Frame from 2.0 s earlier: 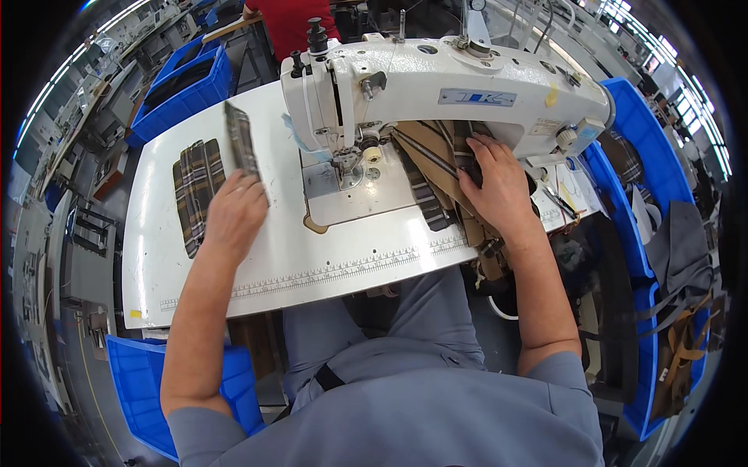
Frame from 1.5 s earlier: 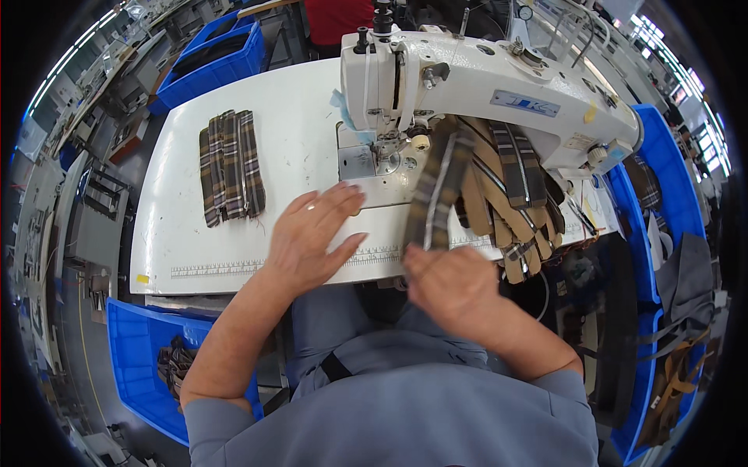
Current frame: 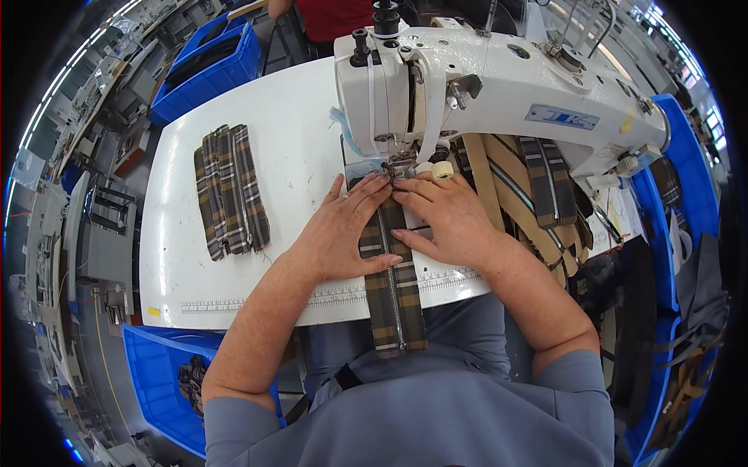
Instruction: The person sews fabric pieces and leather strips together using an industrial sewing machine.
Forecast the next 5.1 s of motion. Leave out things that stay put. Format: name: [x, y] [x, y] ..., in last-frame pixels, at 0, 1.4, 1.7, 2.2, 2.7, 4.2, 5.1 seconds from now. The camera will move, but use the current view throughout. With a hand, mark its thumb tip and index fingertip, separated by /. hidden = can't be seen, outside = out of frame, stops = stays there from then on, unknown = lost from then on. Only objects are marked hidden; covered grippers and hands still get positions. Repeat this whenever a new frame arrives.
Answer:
plaid fabric zipper panel: [388, 263] [361, 158] [342, 129] [353, 190] [385, 303] [390, 270] [386, 281]
left hand: [393, 260]/[383, 186] [385, 218]/[383, 184] [376, 182]/[374, 167] [360, 231]/[352, 211] [357, 294]/[377, 292] [398, 246]/[387, 183] [404, 266]/[371, 187]
right hand: [399, 234]/[401, 195] [403, 224]/[402, 188] [402, 223]/[401, 188] [406, 210]/[403, 188] [404, 216]/[399, 199] [402, 221]/[400, 200] [400, 214]/[403, 197]

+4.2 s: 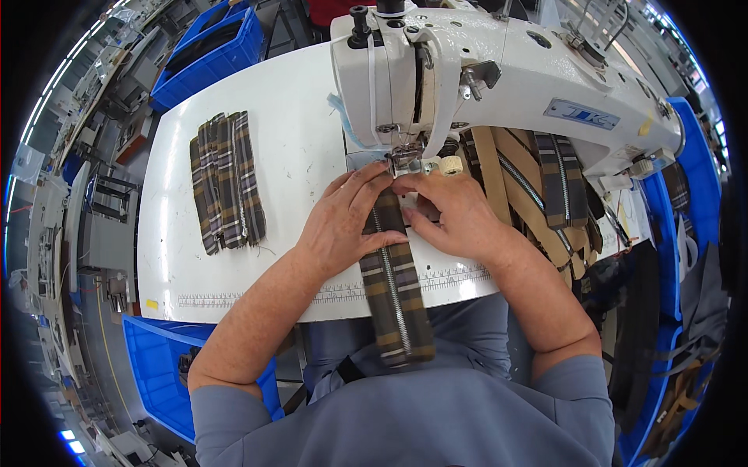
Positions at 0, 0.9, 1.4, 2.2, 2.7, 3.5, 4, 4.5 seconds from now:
plaid fabric zipper panel: [392, 269] [387, 278] [394, 270] [395, 260] [384, 212] [360, 132] [334, 111] [243, 178]
left hand: [401, 241]/[392, 174] [407, 262]/[375, 178] [401, 236]/[385, 180] [401, 236]/[384, 170] [403, 241]/[385, 172] [387, 194]/[381, 160] [344, 168]/[357, 158] [289, 255]/[294, 225]
right hand: [407, 214]/[404, 192] [405, 207]/[408, 190] [406, 211]/[404, 189] [404, 215]/[402, 183] [403, 213]/[402, 181] [408, 208]/[406, 184] [476, 152]/[493, 118] [489, 159]/[494, 154]

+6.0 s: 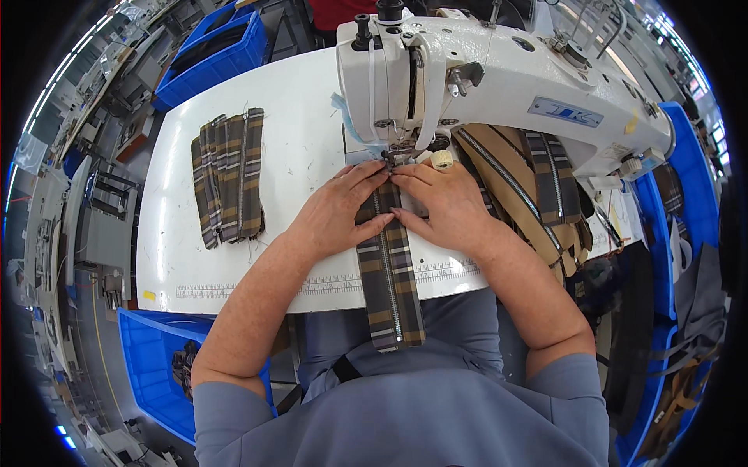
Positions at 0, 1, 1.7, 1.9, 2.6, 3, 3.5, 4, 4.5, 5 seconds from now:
plaid fabric zipper panel: [388, 259] [371, 179] [352, 124] [335, 117] [385, 292] [386, 267] [384, 259] [377, 210] [367, 162] [347, 115]
left hand: [385, 219]/[384, 173] [390, 223]/[381, 173] [380, 177]/[376, 160] [379, 174]/[372, 158] [342, 302]/[380, 283] [390, 246]/[382, 180] [388, 242]/[383, 176] [390, 246]/[383, 181] [387, 223]/[384, 187] [369, 170]/[380, 156]
right hand: [399, 214]/[398, 180] [399, 215]/[398, 179] [401, 205]/[400, 181] [405, 197]/[404, 180] [407, 195]/[405, 182] [397, 215]/[396, 187] [397, 210]/[396, 180] [397, 214]/[398, 181] [397, 212]/[399, 180] [408, 204]/[409, 183]

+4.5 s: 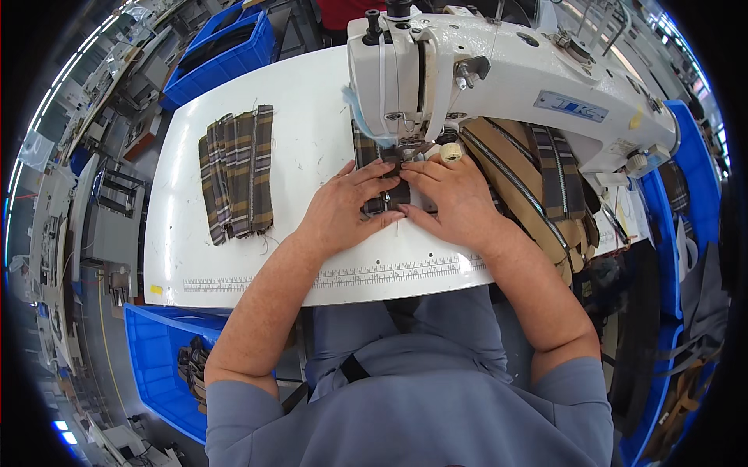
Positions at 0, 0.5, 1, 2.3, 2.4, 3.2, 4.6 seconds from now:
plaid fabric zipper panel: [376, 158] [356, 112] [352, 107] [262, 158] stops
plaid fabric zipper panel: hidden hidden [502, 166] [385, 261] [388, 260] [399, 259] [379, 169]
left hand: [395, 218]/[393, 182] [378, 166]/[389, 152] [365, 161]/[386, 148] [378, 240]/[377, 190] [380, 238]/[381, 191] [384, 238]/[391, 175] [395, 229]/[391, 174]
right hand: [405, 208]/[408, 176] [417, 199]/[418, 179] [491, 170]/[486, 138] [405, 212]/[391, 194] [404, 210]/[395, 186] [408, 228]/[408, 183] [409, 220]/[409, 173]

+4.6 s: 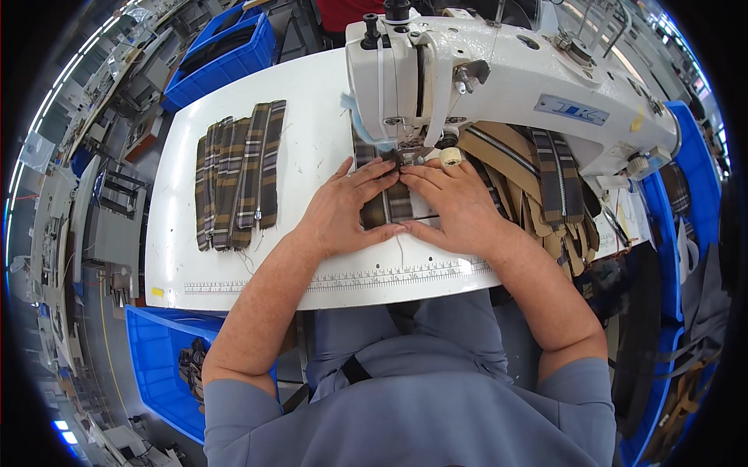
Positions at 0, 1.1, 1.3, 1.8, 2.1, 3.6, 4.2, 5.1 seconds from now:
plaid fabric zipper panel: [380, 173] [357, 171] [347, 208] [342, 216] [334, 313] [390, 221] [380, 170] [359, 117]
left hand: [396, 233]/[392, 177] [359, 211]/[350, 183] [324, 282]/[322, 254] [316, 264]/[325, 235] [309, 303]/[329, 294] [394, 244]/[394, 183] [392, 227]/[396, 190] [380, 170]/[389, 159]
right hand: [410, 224]/[409, 177] [411, 213]/[410, 180] [413, 208]/[412, 179] [419, 201]/[418, 185] [421, 200]/[419, 181] [407, 216]/[410, 179] [408, 216]/[410, 179] [489, 165]/[487, 138]

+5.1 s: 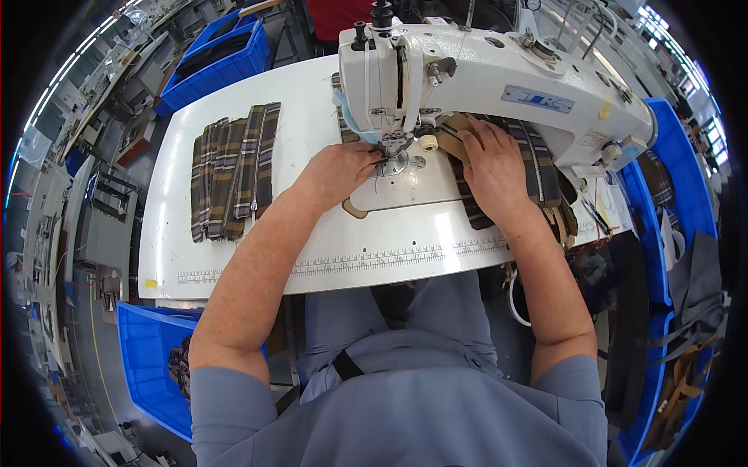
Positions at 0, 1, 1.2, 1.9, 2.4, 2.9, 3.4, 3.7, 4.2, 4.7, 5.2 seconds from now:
plaid fabric zipper panel: [347, 117] [280, 143] [272, 153] [284, 157] stops
plaid fabric zipper panel: [479, 158] [400, 261] [401, 253] [389, 252] [386, 241] [371, 197] [363, 151] [352, 127] [334, 123] [344, 283] [376, 249]
left hand: [366, 167]/[375, 157] [312, 177]/[295, 157] [312, 184]/[299, 155] [380, 231]/[375, 175] [378, 222]/[375, 170] [379, 224]/[377, 172] [375, 207]/[378, 174] [370, 176]/[374, 160] [361, 170]/[350, 167] [307, 309]/[335, 282] [385, 246]/[377, 174]
right hand: [468, 160]/[465, 135] [409, 254]/[406, 242] [412, 254]/[414, 210] [392, 217]/[390, 176] [391, 211]/[392, 173] [391, 210]/[394, 172] [393, 207]/[394, 172] [392, 207]/[393, 171] [394, 203]/[393, 172] [397, 201]/[393, 174] [392, 208]/[390, 178]

